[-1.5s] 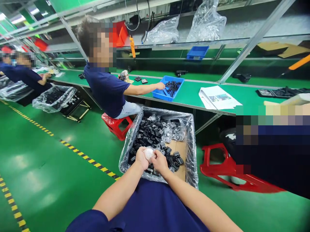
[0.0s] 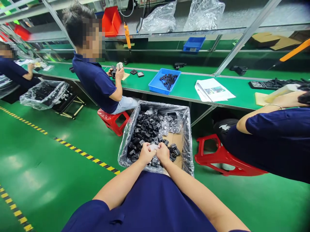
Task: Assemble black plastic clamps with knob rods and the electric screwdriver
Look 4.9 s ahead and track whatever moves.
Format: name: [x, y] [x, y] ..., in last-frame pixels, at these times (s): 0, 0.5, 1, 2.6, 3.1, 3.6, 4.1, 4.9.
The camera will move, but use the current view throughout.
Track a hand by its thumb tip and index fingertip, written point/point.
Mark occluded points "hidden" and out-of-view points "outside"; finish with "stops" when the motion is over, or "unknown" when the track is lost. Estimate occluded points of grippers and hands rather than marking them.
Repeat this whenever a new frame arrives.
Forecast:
wad of clear plastic bags: [154, 148] [149, 151] [149, 155] [141, 160] [143, 161] [145, 163] stops
left hand: [155, 151]/[151, 146] [150, 155]/[148, 150] [150, 157]/[151, 153] [142, 151]/[142, 152] unknown
right hand: [157, 150]/[159, 148] [151, 156]/[152, 152] [150, 157]/[151, 155] [169, 159]/[170, 158] unknown

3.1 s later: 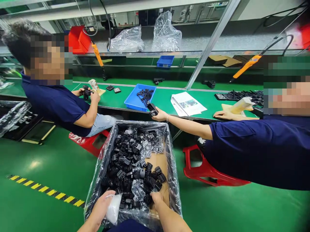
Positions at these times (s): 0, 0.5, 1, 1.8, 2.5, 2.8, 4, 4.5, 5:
wad of clear plastic bags: [115, 210] [117, 212] [119, 212] [116, 214] [115, 216] [116, 211] [114, 218] [113, 215] [113, 213]
small clear plastic bag: [138, 190] [138, 190] [138, 192] [129, 193] [126, 190] [126, 188] [125, 194] [124, 194] [121, 192]

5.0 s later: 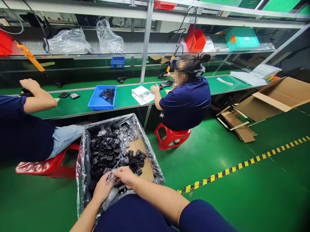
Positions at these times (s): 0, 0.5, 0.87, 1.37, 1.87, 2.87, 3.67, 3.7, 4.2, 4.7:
wad of clear plastic bags: [110, 197] [109, 194] [109, 193] [110, 194] hidden hidden [104, 212] [104, 212] [104, 206] [106, 196]
small clear plastic bag: [112, 179] [115, 171] [115, 171] [117, 178] [117, 175] [112, 171] hidden hidden hidden hidden
right hand: [110, 172]/[116, 175] [121, 161]/[120, 166] [118, 167]/[116, 171] [117, 171]/[116, 172] [118, 165]/[119, 169] [117, 161]/[115, 167] [109, 188]/[110, 187] [108, 189]/[110, 188] [120, 173]/[120, 169] [117, 162]/[118, 166]

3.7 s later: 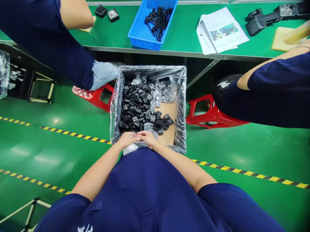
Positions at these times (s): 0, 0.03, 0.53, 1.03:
wad of clear plastic bags: [130, 149] [129, 149] [130, 146] [133, 140]
left hand: [139, 140]/[137, 138] [139, 139]/[136, 138] [131, 133]/[130, 135] [138, 126]/[136, 131]
right hand: [136, 137]/[137, 136] [136, 137]/[136, 136] [147, 127]/[147, 125] [149, 119]/[148, 122]

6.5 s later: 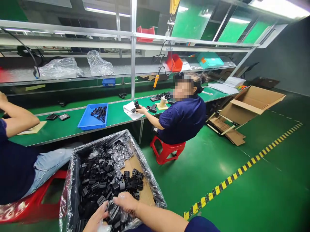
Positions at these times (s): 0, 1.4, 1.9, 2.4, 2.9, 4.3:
wad of clear plastic bags: [104, 227] outside outside outside outside outside
small clear plastic bag: [115, 211] [110, 209] [114, 214] [109, 205] [105, 200] [109, 202]
left hand: [109, 206]/[111, 202] [100, 207]/[99, 208] [103, 205]/[105, 206] [97, 207]/[97, 210] [90, 207]/[90, 211] [106, 208]/[105, 206]
right hand: [109, 205]/[119, 205] [112, 196]/[116, 203] [111, 204]/[110, 214] [117, 192]/[121, 194] unknown

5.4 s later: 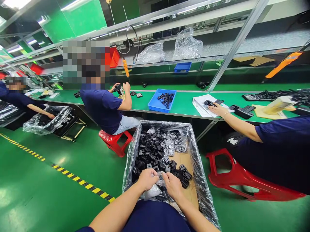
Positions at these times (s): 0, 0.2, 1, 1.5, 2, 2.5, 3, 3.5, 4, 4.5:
wad of clear plastic bags: [153, 191] [150, 190] [153, 190] [152, 193] [145, 187] [142, 189] [148, 195] [151, 186] [142, 190] [155, 196]
small clear plastic bag: [161, 180] [161, 179] [159, 174] [158, 179] [150, 173] [147, 178] hidden hidden hidden hidden
small clear plastic bag: hidden hidden hidden hidden hidden hidden hidden hidden [171, 198] [166, 182]
left hand: [158, 179]/[157, 179] [153, 173]/[154, 176] [155, 177]/[158, 178] [155, 178]/[156, 181] [146, 174]/[146, 177] [141, 179]/[141, 174] [158, 182]/[152, 184] [153, 178]/[153, 179] [142, 182]/[141, 183] [163, 187]/[160, 172]
right hand: [162, 174]/[167, 183] [166, 176]/[166, 174] [159, 179]/[160, 170] [158, 183]/[158, 175] [171, 184]/[173, 184] [166, 188]/[165, 185] [173, 173]/[174, 178] [169, 177]/[169, 179] [171, 190]/[172, 192] [172, 179]/[174, 182]

